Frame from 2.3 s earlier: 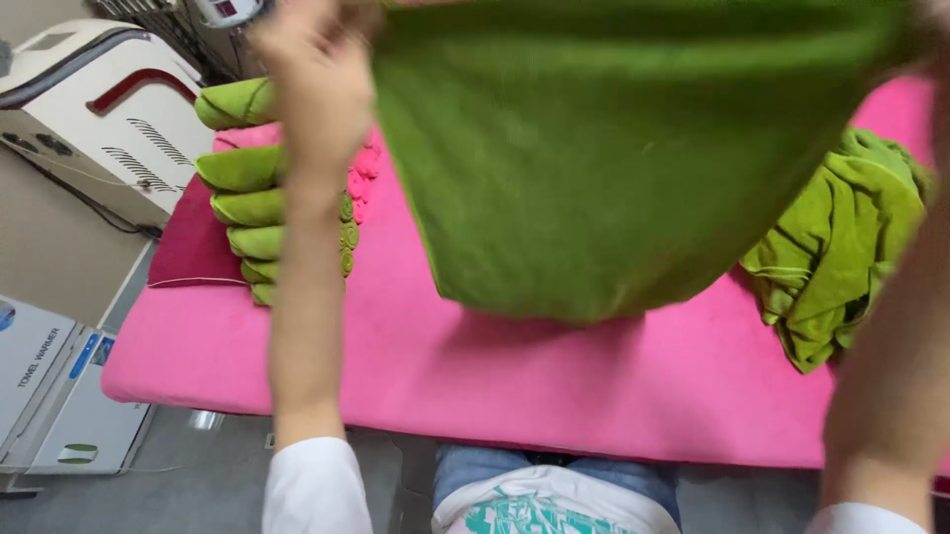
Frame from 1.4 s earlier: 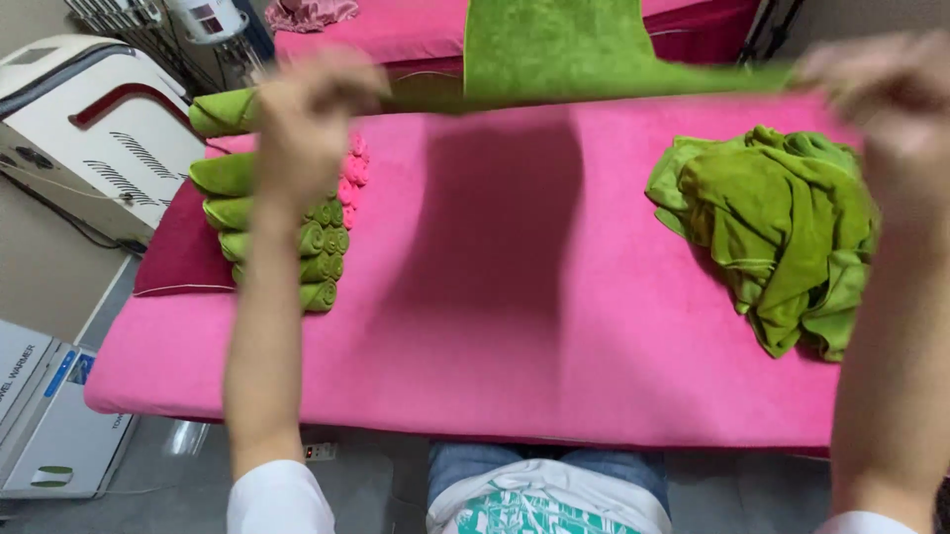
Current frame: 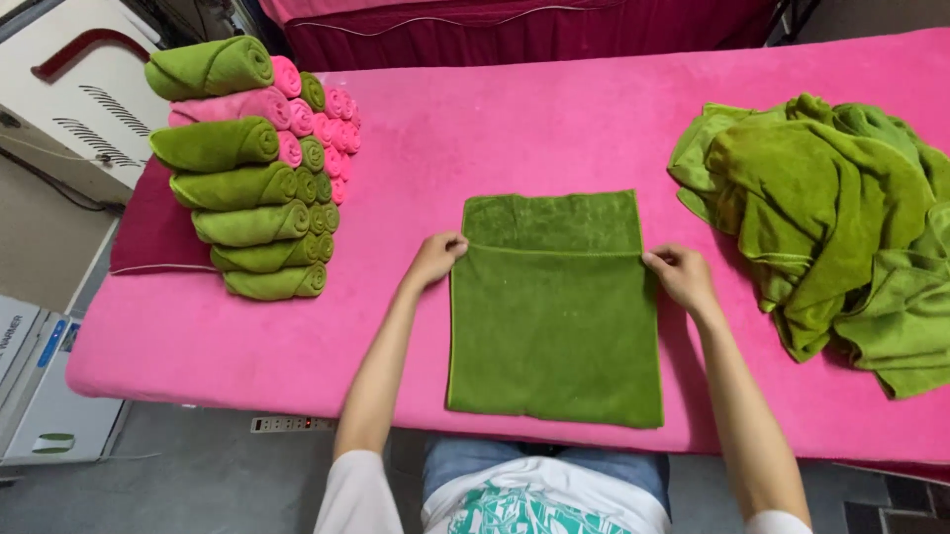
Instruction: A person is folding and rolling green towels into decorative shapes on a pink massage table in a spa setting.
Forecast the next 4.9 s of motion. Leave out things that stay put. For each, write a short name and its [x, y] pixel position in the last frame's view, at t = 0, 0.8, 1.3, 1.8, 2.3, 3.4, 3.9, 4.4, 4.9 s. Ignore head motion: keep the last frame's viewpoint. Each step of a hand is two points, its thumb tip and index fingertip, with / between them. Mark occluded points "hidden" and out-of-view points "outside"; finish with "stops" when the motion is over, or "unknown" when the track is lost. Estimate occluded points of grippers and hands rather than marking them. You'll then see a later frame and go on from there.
green towel: [554, 319] [553, 287] [554, 284] [556, 283] [553, 277] [557, 334] [550, 280] [549, 237] [549, 237]
left hand: [467, 245]/[471, 243] [495, 214]/[494, 211] [489, 214]/[487, 208] [497, 216]/[494, 213] [446, 182]/[447, 176] [385, 218]/[394, 223] [464, 185]/[471, 182] [483, 189]/[492, 171] [523, 193]/[517, 176]
right hand: [644, 254]/[646, 252] [616, 198]/[616, 195] [627, 205]/[628, 199] [629, 191]/[632, 180] [667, 176]/[672, 160] [801, 224]/[835, 211] [646, 190]/[646, 179] [625, 172]/[625, 151] [565, 188]/[579, 172]

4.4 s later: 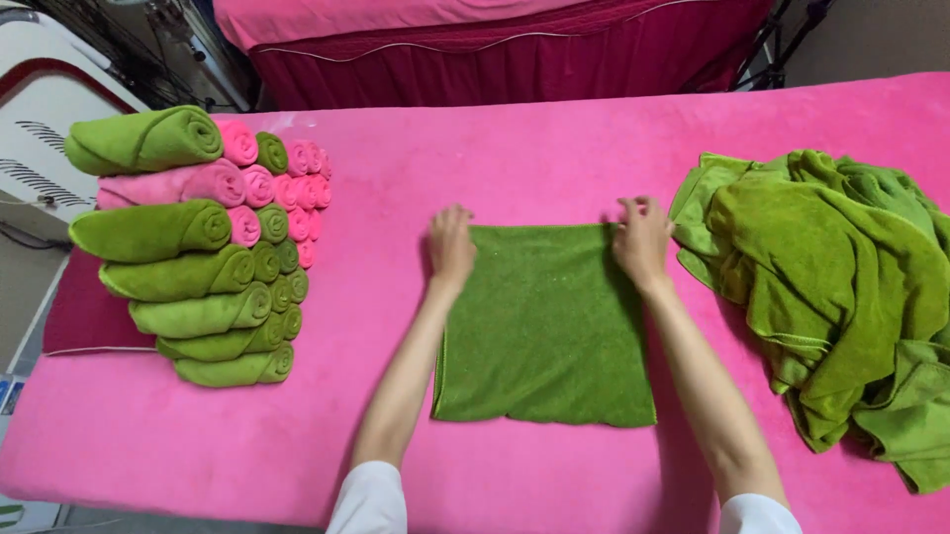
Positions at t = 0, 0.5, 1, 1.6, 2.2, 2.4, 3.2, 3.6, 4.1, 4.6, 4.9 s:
left hand: [466, 241]/[475, 223] [510, 252]/[502, 230] [511, 292]/[509, 269] [466, 376]/[458, 361] [442, 402]/[457, 380] [446, 401]/[458, 379] [439, 392]/[445, 374] [439, 397]/[429, 381] [437, 393]/[433, 373] [440, 355]/[439, 338] [444, 367]/[436, 349]
right hand: [617, 225]/[616, 203] [554, 247]/[568, 227] [568, 269]/[581, 245] [627, 378]/[634, 358] [642, 396]/[634, 383] [650, 395]/[640, 381] [637, 397]/[632, 380] [652, 402]/[638, 390] [644, 409]/[634, 395] stops

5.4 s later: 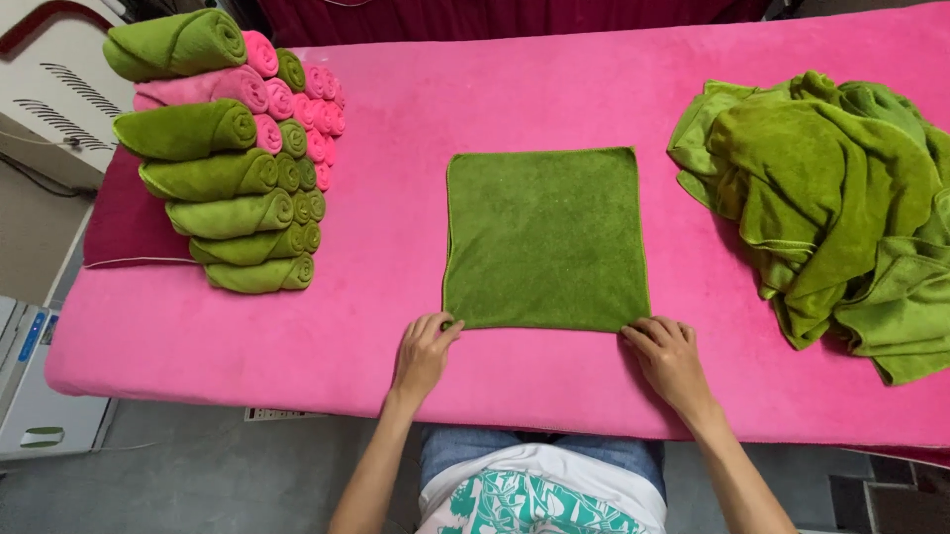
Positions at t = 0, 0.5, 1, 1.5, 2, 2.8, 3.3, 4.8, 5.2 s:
left hand: [453, 337]/[462, 326] [444, 334]/[457, 332] [518, 274]/[503, 246] [539, 293]/[525, 262] [530, 316]/[511, 276] [542, 320]/[514, 283] [515, 241]/[503, 217] [474, 164]/[468, 151] [473, 167]/[458, 159]
right hand: [634, 342]/[622, 334] [650, 328]/[637, 335] [554, 296]/[556, 267] [551, 307]/[561, 268] [552, 325]/[575, 279] [563, 331]/[589, 300] [554, 244]/[564, 220] [582, 162]/[591, 145] [583, 162]/[593, 144]

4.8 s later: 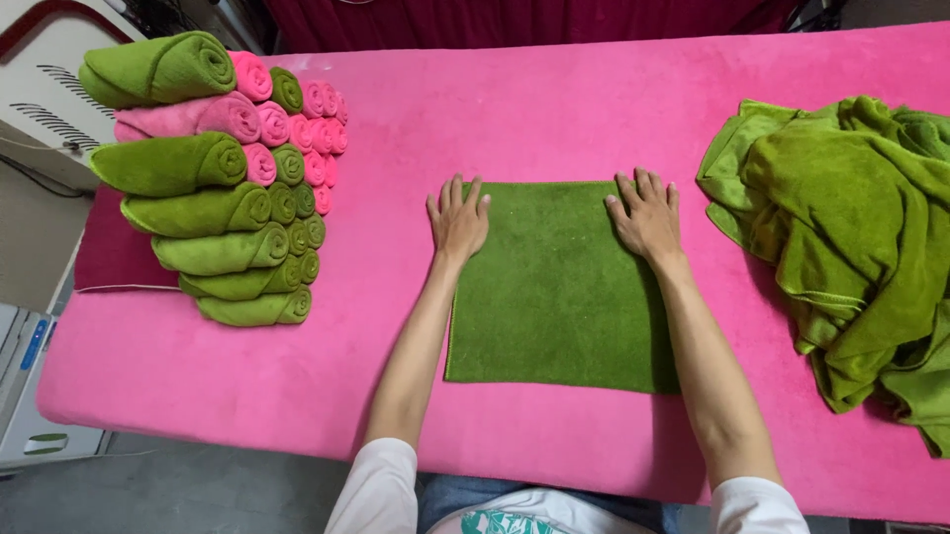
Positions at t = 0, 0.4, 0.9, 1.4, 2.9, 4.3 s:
left hand: [485, 194]/[479, 178] [484, 192]/[468, 182] [490, 179]/[477, 177] [506, 187]/[502, 182] [517, 199]/[514, 192] [526, 191]/[523, 187]
right hand: [607, 196]/[617, 175] [608, 196]/[619, 174] [599, 199]/[605, 171] [452, 287]/[448, 290] [539, 218]/[530, 225] [467, 282]/[457, 292]

